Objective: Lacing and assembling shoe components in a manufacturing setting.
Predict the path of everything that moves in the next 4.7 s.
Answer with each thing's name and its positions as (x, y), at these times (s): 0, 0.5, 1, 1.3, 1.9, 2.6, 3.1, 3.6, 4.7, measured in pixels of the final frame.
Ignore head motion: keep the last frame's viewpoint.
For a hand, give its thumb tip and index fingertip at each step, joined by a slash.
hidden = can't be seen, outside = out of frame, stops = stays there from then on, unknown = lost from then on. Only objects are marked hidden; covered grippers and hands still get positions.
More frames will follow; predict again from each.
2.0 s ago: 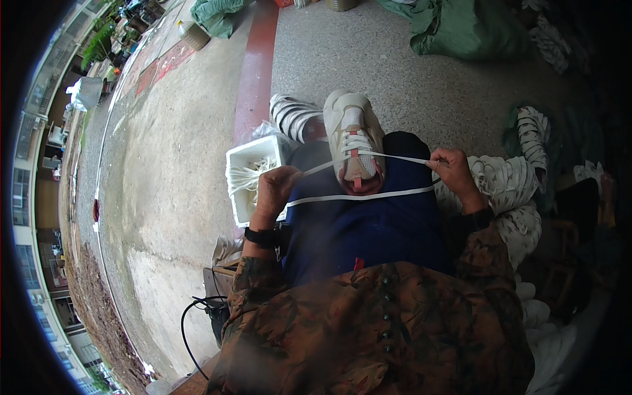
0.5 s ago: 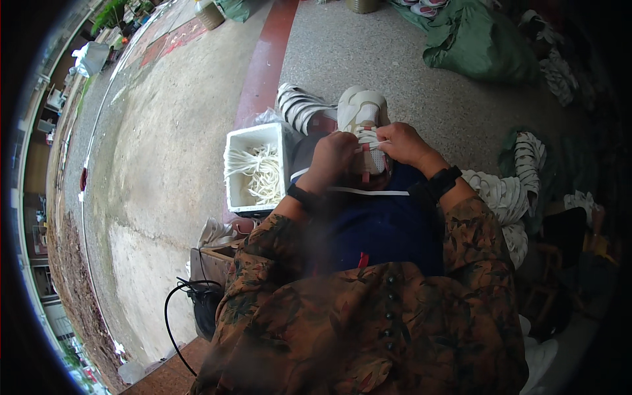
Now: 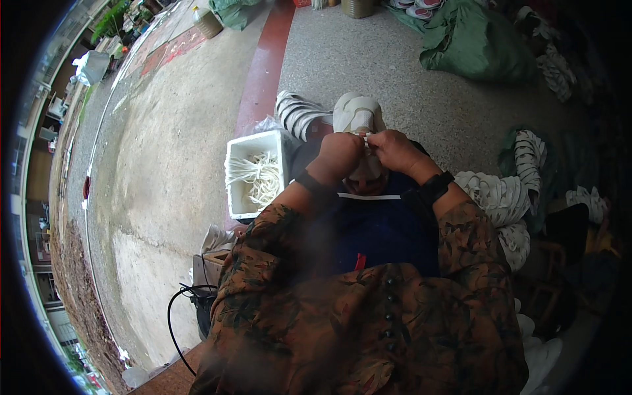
left hand: (354, 154)/(352, 153) (357, 160)/(353, 156) (345, 153)/(345, 143) (350, 155)/(356, 146) (359, 150)/(350, 148) (347, 165)/(342, 155) (301, 161)/(304, 152) (216, 182)/(216, 181) (343, 148)/(338, 155)
right hand: (372, 148)/(371, 147) (373, 153)/(370, 152) (383, 150)/(376, 142) (374, 151)/(376, 147) (372, 141)/(373, 138) (382, 157)/(369, 149) (411, 154)/(407, 152) (496, 178)/(497, 180) (386, 147)/(391, 149)

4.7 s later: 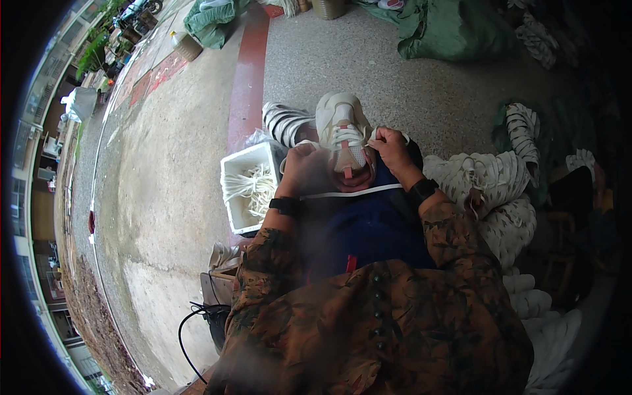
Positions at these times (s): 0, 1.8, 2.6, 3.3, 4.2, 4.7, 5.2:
flat white shoelace: (346, 138) (340, 137) (345, 136) (364, 133) (346, 152) stops
left hand: (325, 150)/(322, 158) (338, 157)/(336, 156) (329, 155)/(327, 156) (366, 161)/(354, 162) (260, 197)/(258, 200) (261, 200)/(258, 203) (295, 177)/(291, 166)
right hand: (369, 142)/(374, 144) (341, 150)/(341, 149) (335, 159)/(338, 160) (390, 122)/(386, 132) (395, 146)/(401, 156) (431, 146)/(436, 159) (417, 163)/(420, 160)

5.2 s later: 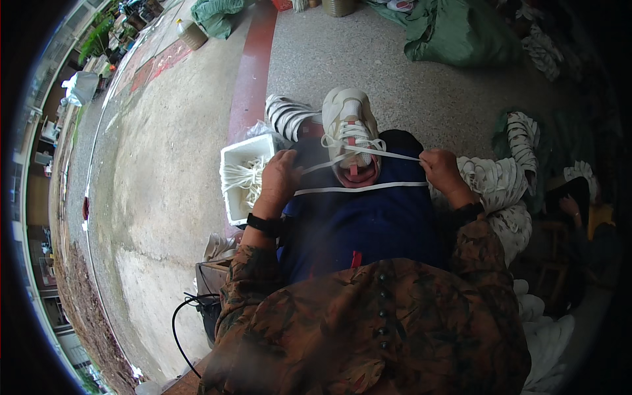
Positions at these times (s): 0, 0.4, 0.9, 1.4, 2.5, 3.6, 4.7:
left hand: (299, 170)/(296, 158) (324, 170)/(324, 166) (280, 177)/(281, 178) (278, 190)/(278, 193) (335, 150)/(334, 157) (344, 160)/(343, 165) (341, 153)/(334, 154)
right hand: (422, 163)/(424, 160) (444, 143)/(446, 145) (374, 145)/(381, 150) (368, 147)/(377, 150) (371, 150)/(376, 152) (364, 152)/(371, 153) (347, 160)/(339, 152)

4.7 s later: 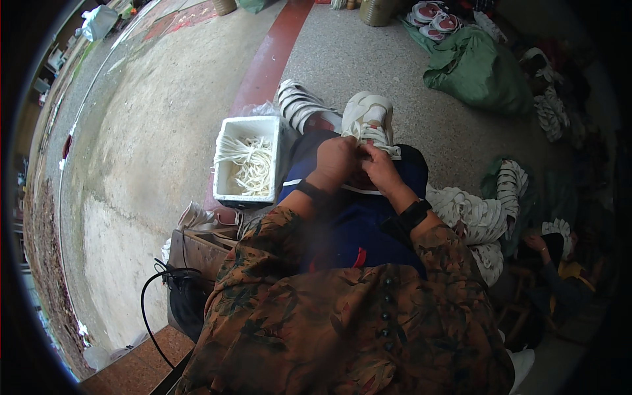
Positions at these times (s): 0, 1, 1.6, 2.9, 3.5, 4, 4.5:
white sneaker upper with pink trim: (371, 134) (373, 138) (374, 136) (409, 127) hidden hidden hidden
flat white shoelace: (371, 140) (372, 147) (374, 147) (414, 122) hidden hidden hidden
white sneaker upper with pink trim: hidden hidden hidden (316, 104) (380, 123) (375, 121) (371, 128)
left hand: (357, 152)/(350, 151) (353, 148)/(345, 146) (354, 154)/(339, 140) (314, 127)/(311, 117) (366, 165)/(370, 151) (382, 152)/(382, 137) (367, 146)/(360, 125)
right hand: (361, 161)/(355, 152) (375, 185)/(372, 185) (364, 188)/(364, 187) (402, 174)/(401, 167) (380, 160)/(378, 156) (373, 139)/(393, 124) (373, 155)/(387, 131)

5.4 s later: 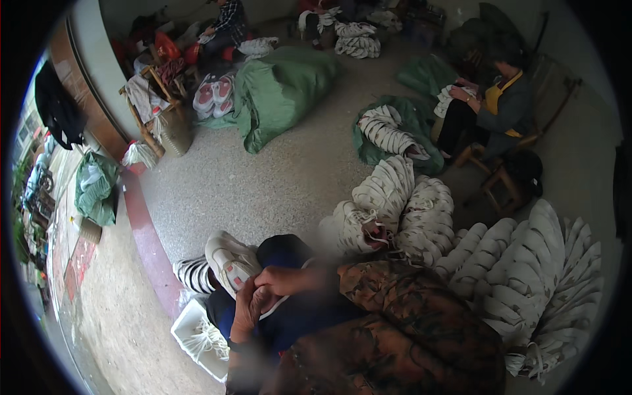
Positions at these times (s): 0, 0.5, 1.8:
flat white shoelace: hidden (265, 313) (214, 305)
left hand: (265, 288)/(262, 279) (257, 298)/(257, 296) (186, 329)/(192, 336)
right hand: (264, 292)/(265, 294) (270, 295)/(270, 293) (248, 287)/(249, 285)

